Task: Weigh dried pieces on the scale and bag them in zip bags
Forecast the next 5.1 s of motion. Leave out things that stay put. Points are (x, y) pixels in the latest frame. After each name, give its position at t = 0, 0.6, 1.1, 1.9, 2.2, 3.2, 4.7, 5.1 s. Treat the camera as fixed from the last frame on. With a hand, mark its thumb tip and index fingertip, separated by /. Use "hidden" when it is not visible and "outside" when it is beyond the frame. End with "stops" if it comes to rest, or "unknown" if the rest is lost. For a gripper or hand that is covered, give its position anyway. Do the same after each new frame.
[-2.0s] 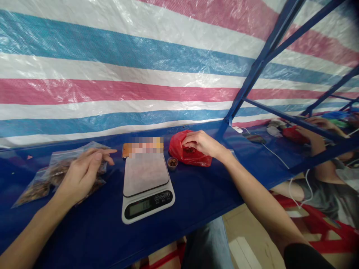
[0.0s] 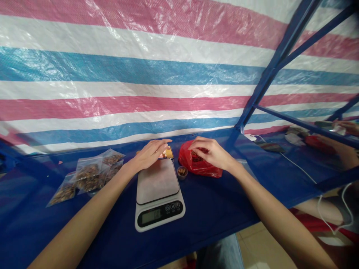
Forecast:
left hand: (167, 144)/(172, 141) (166, 144)/(171, 140) (165, 143)/(171, 140) (167, 146)/(171, 144) (166, 144)/(171, 141) (165, 145)/(171, 143) (166, 145)/(170, 144) (158, 139)/(164, 139)

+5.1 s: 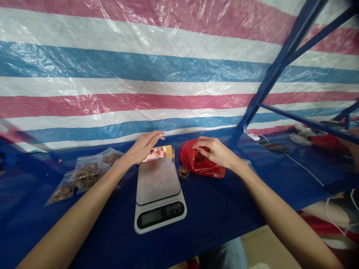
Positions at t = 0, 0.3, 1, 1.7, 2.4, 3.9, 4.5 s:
left hand: (159, 138)/(165, 138) (143, 149)/(150, 149) (124, 162)/(113, 173) (129, 162)/(119, 174) (131, 163)/(122, 175) (132, 163)/(122, 174) (129, 162)/(122, 173)
right hand: (197, 148)/(192, 151) (197, 148)/(192, 151) (195, 161)/(188, 164) (204, 162)/(196, 162) (204, 152)/(196, 158) (201, 227)/(199, 239) (184, 173)/(176, 157)

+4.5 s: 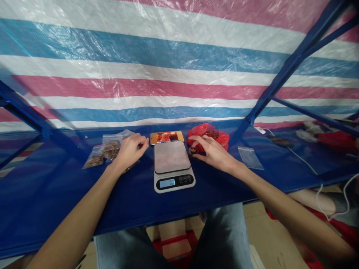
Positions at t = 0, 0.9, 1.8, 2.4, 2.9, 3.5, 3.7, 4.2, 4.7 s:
small metal cup: (193, 152) (173, 152) stops
right hand: (194, 153)/(188, 139) (207, 127)/(205, 128) (204, 143)/(202, 140) (200, 143)/(195, 144) (205, 142)/(200, 144) (210, 135)/(207, 140) (215, 127)/(212, 128) (171, 146)/(172, 151) (172, 151)/(170, 155)

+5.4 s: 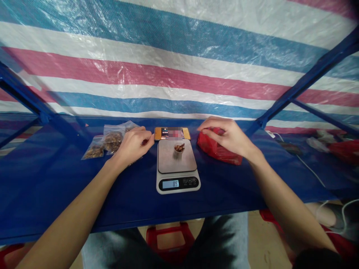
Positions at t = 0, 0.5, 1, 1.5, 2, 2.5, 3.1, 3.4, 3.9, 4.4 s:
small brown dried piece: hidden hidden hidden hidden (165, 155) (165, 155) (167, 152) (182, 144) hidden hidden
left hand: (153, 136)/(145, 145) (154, 136)/(145, 145) (154, 137)/(146, 146) (155, 137)/(146, 146) (155, 137)/(147, 147) (158, 141)/(154, 148) (169, 148)/(169, 151) (183, 144)/(183, 146) (166, 131)/(167, 134) (157, 133)/(157, 137)
right hand: (205, 131)/(199, 133) (217, 143)/(210, 143) unknown

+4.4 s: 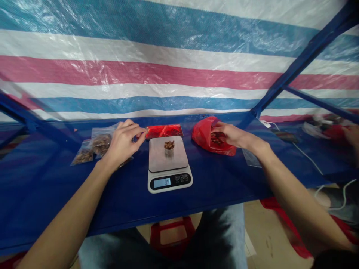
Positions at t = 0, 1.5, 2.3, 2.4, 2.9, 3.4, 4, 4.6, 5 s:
pinch of brown dried pieces: hidden (213, 133) (171, 135) (168, 137) (167, 145) (167, 145) (169, 143) stops
right hand: (222, 137)/(209, 135) (212, 131)/(212, 132) (171, 135)/(170, 138) (168, 138)/(166, 142) (167, 147)/(167, 152) (169, 149)/(164, 153) (184, 160)/(183, 162) (173, 141)/(173, 145) (172, 140)/(170, 144)

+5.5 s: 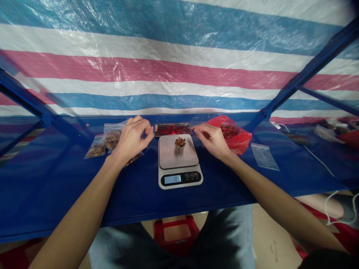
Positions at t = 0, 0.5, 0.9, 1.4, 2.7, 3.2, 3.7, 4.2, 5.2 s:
small metal cup: (179, 145) (179, 145) (179, 145) (179, 145) hidden (180, 146) (180, 143) (169, 133) (153, 130)
clear zip bag: (265, 156) (265, 156) (265, 156) hidden (162, 166) (162, 135) (161, 139) (159, 138) (151, 138)
right hand: (195, 129)/(190, 130) (229, 110)/(220, 108) (257, 144)/(253, 137) unknown

